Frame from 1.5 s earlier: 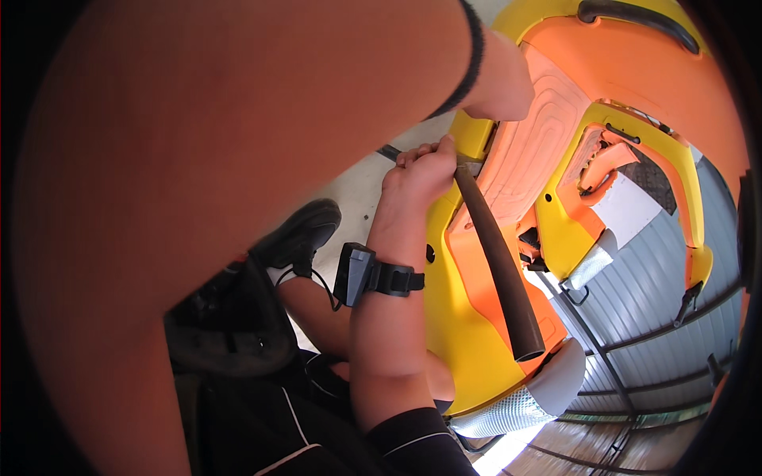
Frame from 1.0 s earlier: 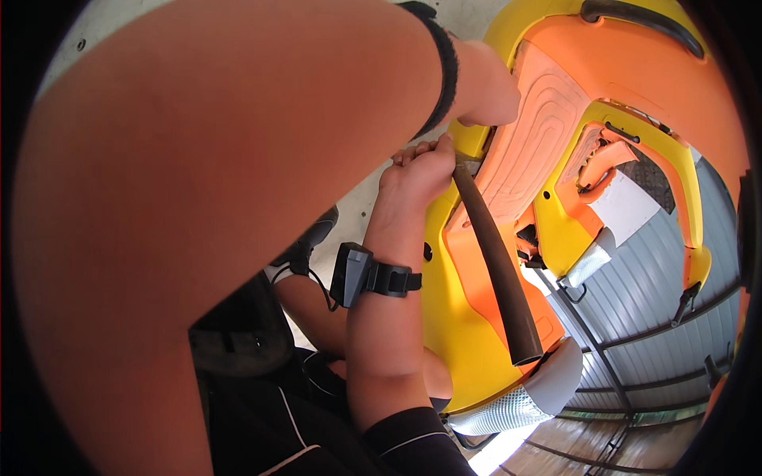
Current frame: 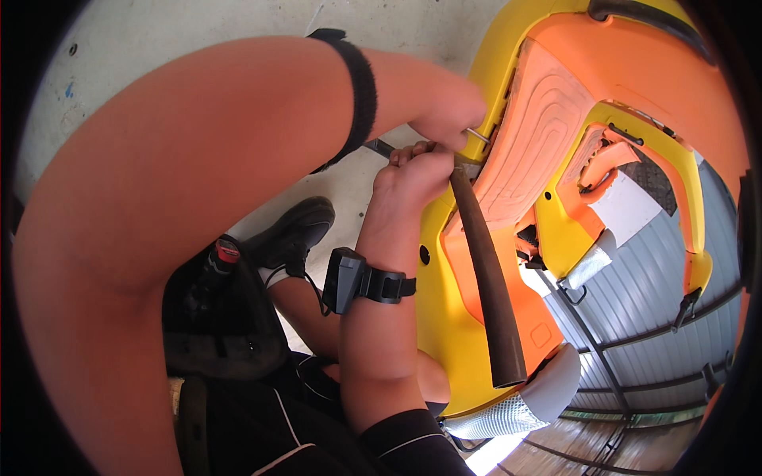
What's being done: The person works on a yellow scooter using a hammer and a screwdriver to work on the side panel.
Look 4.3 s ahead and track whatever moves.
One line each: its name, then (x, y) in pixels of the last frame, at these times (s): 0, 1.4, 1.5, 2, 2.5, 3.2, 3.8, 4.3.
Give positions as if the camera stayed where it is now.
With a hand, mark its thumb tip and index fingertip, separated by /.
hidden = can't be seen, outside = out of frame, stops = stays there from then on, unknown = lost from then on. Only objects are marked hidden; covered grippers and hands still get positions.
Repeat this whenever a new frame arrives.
hammer with metal pipe handle: (480, 244) (491, 232) (494, 232) (488, 234) (489, 238) (460, 225) (470, 208) (478, 207)
red and black screwdriver: (458, 125) (348, 56) (359, 28) (437, 57) (450, 66) (451, 56) (452, 52) (384, 32)
left hand: (448, 137)/(439, 128) (369, 74)/(351, 85) (381, 49)/(365, 54) (456, 68)/(432, 69) (469, 76)/(448, 75) (459, 65)/(439, 62) (457, 65)/(438, 62) (388, 41)/(374, 35)
right hand: (446, 138)/(432, 146) (439, 128)/(426, 137) (446, 132)/(433, 141) (446, 136)/(433, 146) (446, 134)/(436, 144) (402, 125)/(383, 139) (417, 97)/(402, 119) (423, 94)/(408, 114)

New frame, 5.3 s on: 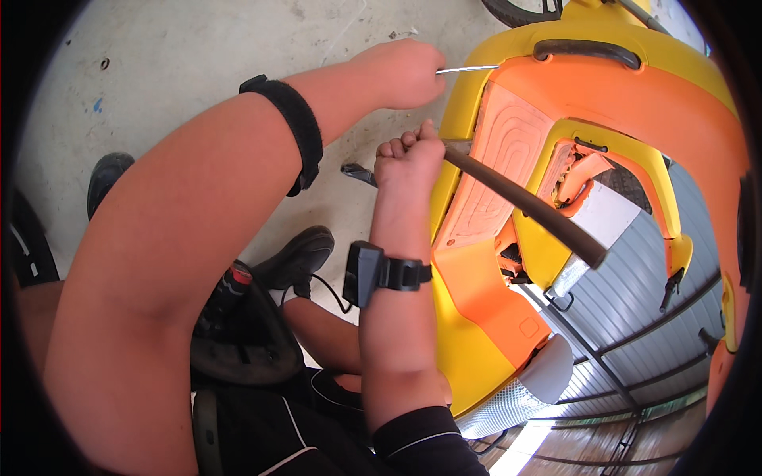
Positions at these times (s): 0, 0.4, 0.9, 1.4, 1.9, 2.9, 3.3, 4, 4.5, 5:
hammer with metal pipe handle: (506, 188) (478, 187) (490, 192) (465, 160) (403, 149) (445, 150) (470, 120) (503, 161) (515, 166) (515, 166)
red and black screwdriver: (426, 74) (423, 81) (449, 103) (409, 100) (424, 105) (435, 108) (430, 41) (418, 103) (425, 88) (353, 85)
left hand: (437, 78)/(429, 77) (430, 89)/(422, 87) (453, 106)/(455, 109) (410, 112)/(400, 107) (430, 121)/(416, 112) (444, 128)/(432, 119) (438, 62)/(420, 44) (413, 111)/(424, 108) (429, 104)/(437, 105) (375, 94)/(384, 87)
right hand: (430, 123)/(421, 134) (438, 123)/(424, 135) (434, 116)/(421, 119) (432, 97)/(411, 93) (407, 104)/(401, 100) (433, 109)/(414, 106) (417, 108)/(404, 109) (433, 119)/(423, 123) (411, 304)/(415, 286) (462, 240)/(473, 224)

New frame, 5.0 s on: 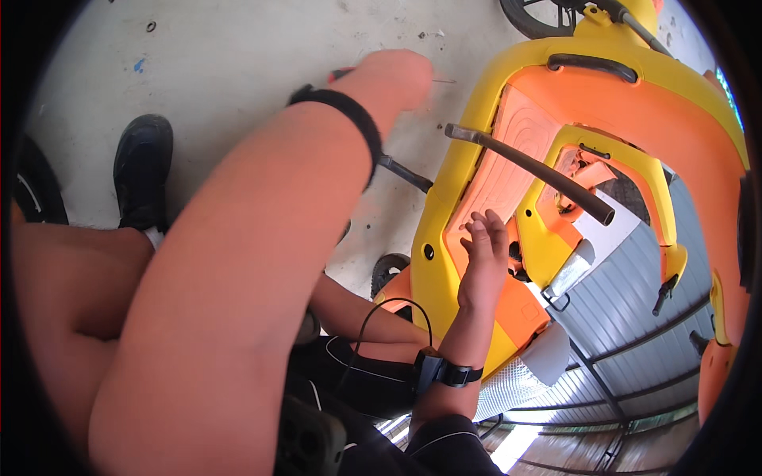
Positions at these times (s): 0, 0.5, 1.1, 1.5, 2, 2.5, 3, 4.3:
hammer with metal pipe handle: (527, 163) (529, 164) (384, 189) (342, 182) (366, 199) (477, 226) (483, 228) (479, 306)
red and black screwdriver: (391, 79) (346, 77) (322, 74) (316, 71) (338, 61) (336, 82) (341, 85) (376, 149)
left hand: (410, 89)/(416, 84) (359, 82)/(366, 83) (335, 76)/(343, 77) (327, 72)/(335, 71) (353, 61)/(357, 60) (350, 84)/(355, 83) (355, 86)/(360, 85) (398, 159)/(391, 154)
right hand: (477, 224)/(486, 212) (575, 155)/(546, 170) (375, 196)/(386, 180) (350, 189)/(341, 169) (361, 182)/(352, 185) (513, 230)/(471, 223) (519, 227)/(479, 225) (514, 309)/(486, 305)

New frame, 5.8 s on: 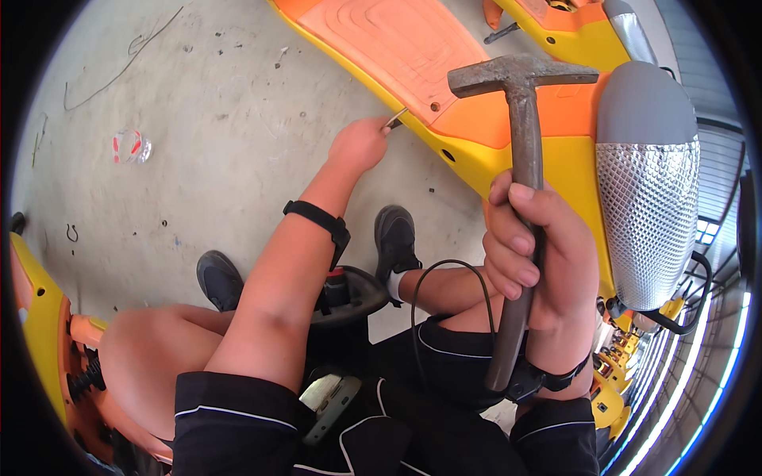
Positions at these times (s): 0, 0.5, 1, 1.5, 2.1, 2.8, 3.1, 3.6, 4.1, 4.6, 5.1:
hammer with metal pipe handle: (526, 178) (523, 190) (499, 177) (464, 203) (433, 212) (445, 220) (437, 218) (455, 216) (456, 216) (456, 207) (464, 181)
red and black screwdriver: (381, 130) (379, 133) (385, 136) (389, 159) (382, 139) (392, 141) (389, 144) (410, 169) (418, 173) (413, 170) (409, 166)
left hand: (386, 130)/(386, 126) (387, 129)/(389, 128) (400, 126)/(404, 133) (405, 133)/(408, 141) (397, 128)/(399, 134) (406, 134)/(409, 132) (397, 137)/(403, 132) (421, 137)/(427, 148) (425, 138)/(430, 149) (420, 140)/(427, 149) (423, 134)/(425, 153)
right hand: (523, 187)/(501, 197) (523, 203)/(501, 213) (500, 186)/(481, 196) (461, 179)/(454, 200) (421, 195)/(414, 203) (433, 205)/(434, 214) (427, 204)/(421, 211) (443, 201)/(440, 206) (450, 202)/(443, 203) (449, 193)/(449, 194) (454, 160)/(437, 164)

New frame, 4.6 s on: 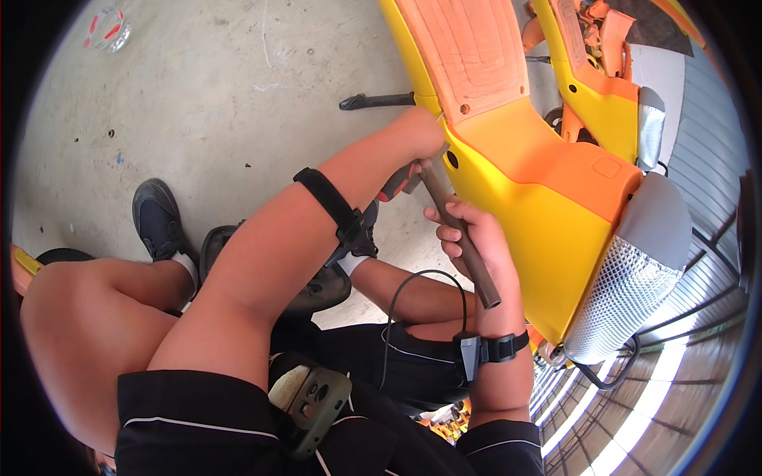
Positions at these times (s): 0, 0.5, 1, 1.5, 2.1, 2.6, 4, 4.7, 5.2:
hammer with metal pipe handle: (452, 220) (470, 198) (478, 181) (473, 169) (470, 167) (471, 169) (465, 172) (472, 163) (402, 197)
red and black screwdriver: (413, 161) (411, 155) (409, 150) (386, 138) (395, 131) (393, 131) (404, 117) (405, 129) (368, 93)
left hand: (434, 134)/(436, 146) (440, 131)/(432, 148) (425, 137)/(438, 142) (413, 130)/(405, 141) (422, 118)/(419, 125) (420, 121)/(416, 130) (409, 122)/(408, 123) (410, 129)/(410, 137) (385, 85)/(380, 91)
right hand: (452, 204)/(449, 203) (472, 176)/(448, 169) (471, 159)/(446, 150) (478, 152)/(470, 136) (478, 152)/(470, 135) (477, 154)/(469, 138) (471, 154)/(465, 143) (472, 147)/(464, 130) (397, 180)/(385, 168)

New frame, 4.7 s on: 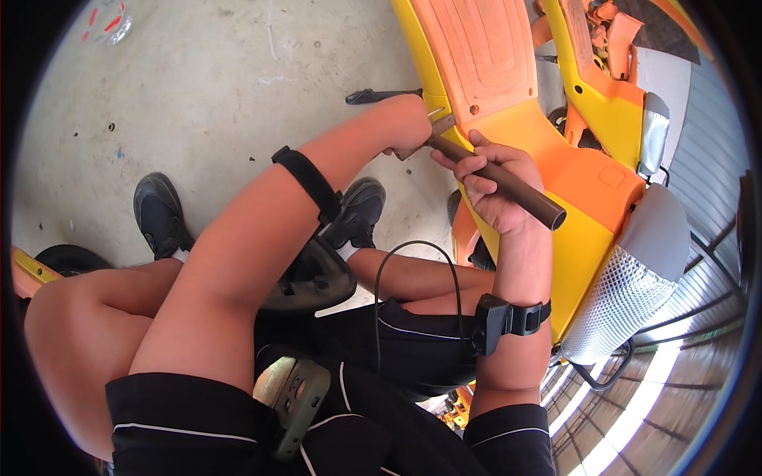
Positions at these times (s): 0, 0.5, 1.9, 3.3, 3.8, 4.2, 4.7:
hammer with metal pipe handle: (479, 164) (408, 195) (474, 163) (438, 163) (452, 164) (468, 174) (499, 174)
red and black screwdriver: (411, 125) (374, 88) (345, 59) (334, 72) (323, 84) (318, 86) (309, 85)
left hand: (416, 125)/(415, 133) (392, 81)/(386, 86) (366, 48)/(357, 63) (351, 66)/(341, 76) (336, 75)/(329, 85) (332, 75)/(322, 85) (320, 76)/(314, 85)
right hand: (480, 149)/(472, 131) (403, 179)/(391, 165) (461, 173)/(461, 188) (423, 168)/(419, 177) (429, 168)/(424, 180) (443, 172)/(433, 182) (464, 165)/(453, 175)

